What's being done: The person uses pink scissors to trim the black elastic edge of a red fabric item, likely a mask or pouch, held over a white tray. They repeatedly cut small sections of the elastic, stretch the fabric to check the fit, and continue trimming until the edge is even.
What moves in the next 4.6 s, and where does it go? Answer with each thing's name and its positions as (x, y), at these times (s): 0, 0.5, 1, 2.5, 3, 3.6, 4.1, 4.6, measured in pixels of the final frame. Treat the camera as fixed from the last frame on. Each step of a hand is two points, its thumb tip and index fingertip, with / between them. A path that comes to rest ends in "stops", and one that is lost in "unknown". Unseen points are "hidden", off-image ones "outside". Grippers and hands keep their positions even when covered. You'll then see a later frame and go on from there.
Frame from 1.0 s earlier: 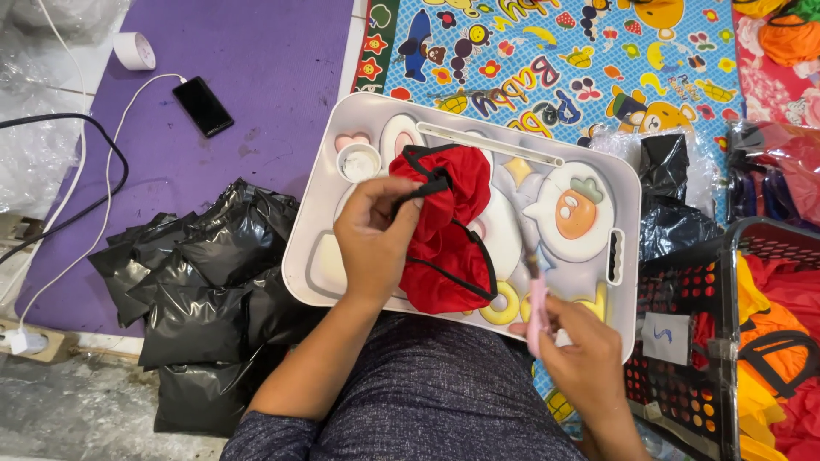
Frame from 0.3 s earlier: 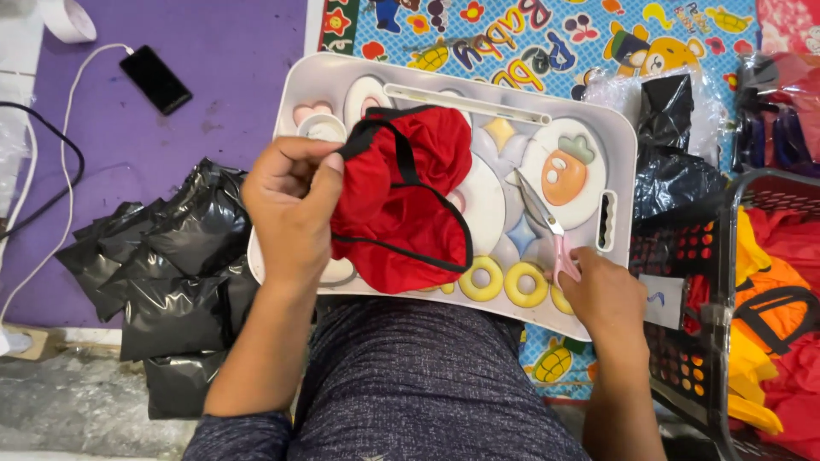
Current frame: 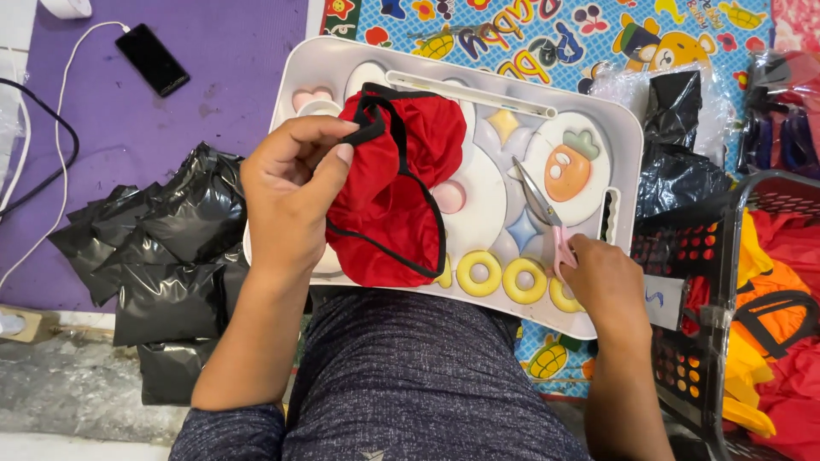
red fabric item with black elastic trim: (395, 186) (426, 208) (451, 181) (434, 260) (450, 241) (452, 243) stops
pink-handled scissors: (552, 222) (548, 220) (536, 183) stops
left hand: (358, 150)/(355, 126) (388, 173)/(388, 122) (461, 212)/(463, 178) (443, 190)/(435, 178) (465, 224)/(467, 213) (465, 214)/(472, 208) (454, 215)/(467, 228) (469, 224)/(469, 221)
right hand: (567, 269)/(572, 250) (560, 271)/(571, 250) (460, 217)/(466, 196) (490, 225)/(471, 224) (510, 213)/(488, 217) (502, 205)/(491, 218) (527, 215)/(524, 223) (497, 236)/(489, 225)

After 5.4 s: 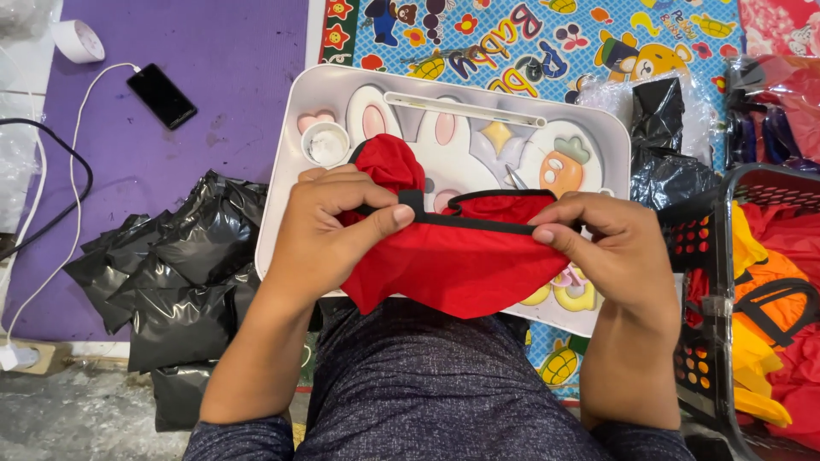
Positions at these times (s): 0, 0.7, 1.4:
left hand: (408, 209)/(403, 219) (431, 218)/(426, 216) (396, 221)/(397, 235)
right hand: (538, 234)/(538, 228) (520, 203)/(527, 188) (521, 209)/(518, 221)

